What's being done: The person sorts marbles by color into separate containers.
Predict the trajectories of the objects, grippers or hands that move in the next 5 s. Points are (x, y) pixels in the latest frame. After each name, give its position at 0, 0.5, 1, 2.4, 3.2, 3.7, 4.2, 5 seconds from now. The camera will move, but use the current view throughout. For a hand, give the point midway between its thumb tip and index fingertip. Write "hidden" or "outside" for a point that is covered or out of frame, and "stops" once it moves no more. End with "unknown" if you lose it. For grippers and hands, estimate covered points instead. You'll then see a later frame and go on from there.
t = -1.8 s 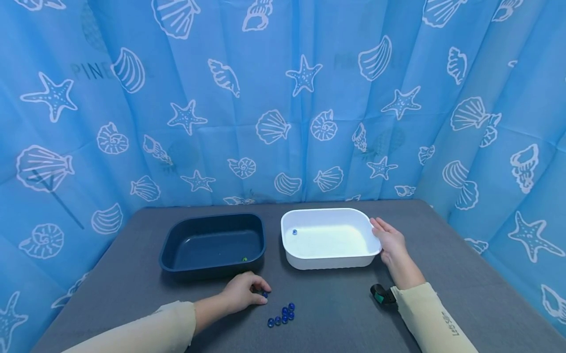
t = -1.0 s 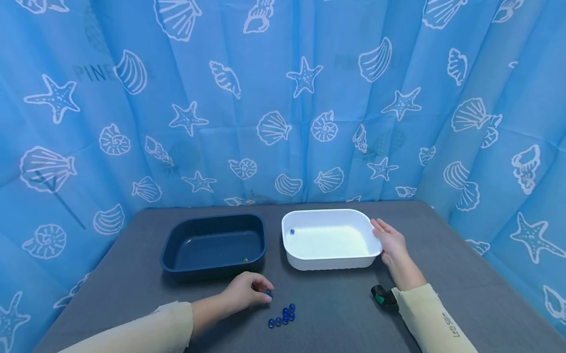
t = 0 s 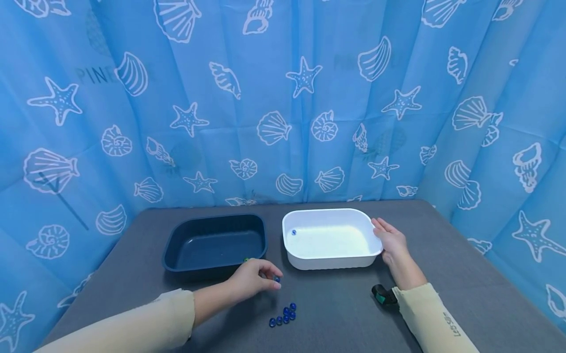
blue glass marble: (278, 280) (282, 269) (286, 255) (303, 238) (301, 254) hidden hidden hidden
left hand: (287, 282) (292, 271) (294, 257) (312, 241) (312, 239) (303, 241) (293, 260) (281, 312)

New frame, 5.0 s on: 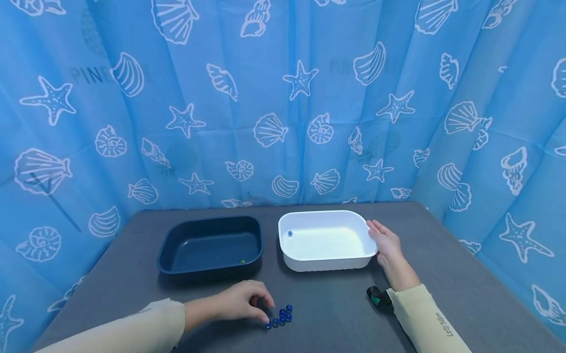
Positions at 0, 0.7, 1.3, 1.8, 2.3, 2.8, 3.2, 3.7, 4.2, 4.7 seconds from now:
blue glass marble: (268, 326) (268, 326) (268, 321) (270, 309) (273, 292) (277, 275) (282, 263) (288, 249) (296, 243) (298, 242)
left hand: (277, 313) (276, 326) (277, 325) (279, 312) (282, 295) (286, 278) (292, 265) (297, 250) (306, 246) (307, 245)

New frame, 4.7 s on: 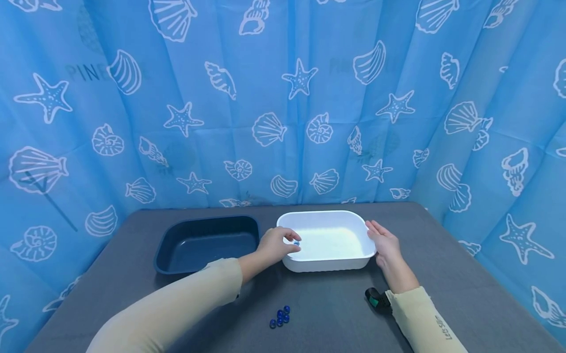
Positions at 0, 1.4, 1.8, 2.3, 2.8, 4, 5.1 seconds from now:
blue glass marble: (272, 324) (272, 324) (272, 324) (272, 324) (274, 322) (274, 317) (278, 290)
left hand: (306, 245) (289, 270) (283, 301) (279, 319) (280, 324) (279, 317) (286, 292)

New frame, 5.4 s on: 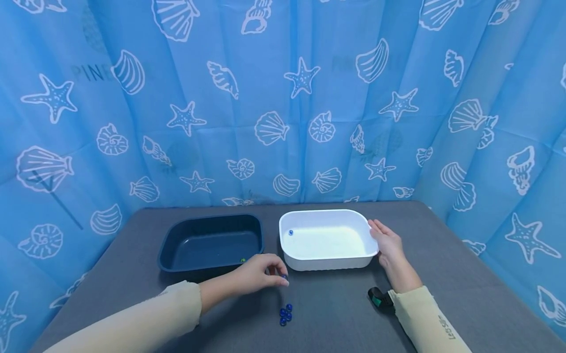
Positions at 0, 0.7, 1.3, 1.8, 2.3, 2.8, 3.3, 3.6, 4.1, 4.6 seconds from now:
blue glass marble: (286, 277) (295, 249) (304, 237) (304, 232) (303, 254) hidden hidden hidden hidden hidden
left hand: (293, 280) (304, 253) (313, 239) (314, 235) (311, 233) (300, 248) (290, 285) (287, 302) (287, 309) (288, 309)

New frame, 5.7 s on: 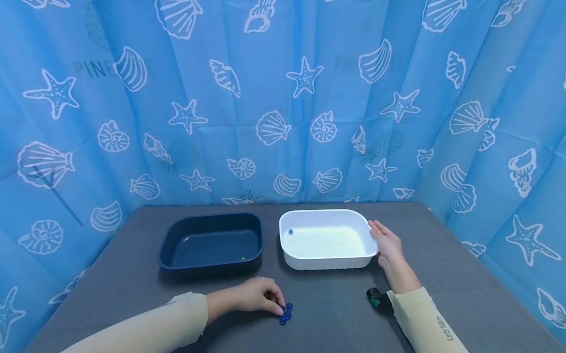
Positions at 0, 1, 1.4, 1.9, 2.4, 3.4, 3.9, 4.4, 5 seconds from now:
blue glass marble: (284, 309) (283, 288) (286, 278) (288, 266) (292, 253) (302, 238) (294, 247) hidden hidden
left hand: (289, 309) (289, 290) (292, 279) (294, 269) (300, 257) (309, 241) (307, 239) (294, 244) (290, 266)

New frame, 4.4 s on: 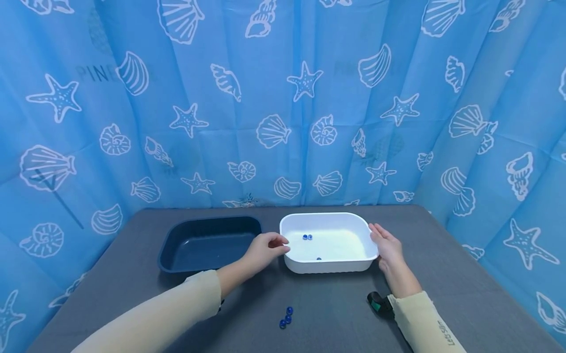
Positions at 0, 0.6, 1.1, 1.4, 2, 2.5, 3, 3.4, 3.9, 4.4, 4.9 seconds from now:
blue glass marble: (283, 325) (283, 325) (283, 325) (283, 325) (283, 322) (283, 321) (281, 316) (280, 303) (283, 288) (287, 271) (292, 254)
left hand: (294, 246) (290, 269) (288, 300) (288, 317) (290, 324) (290, 324) (288, 320) (288, 306) (290, 292) (295, 274) (301, 258)

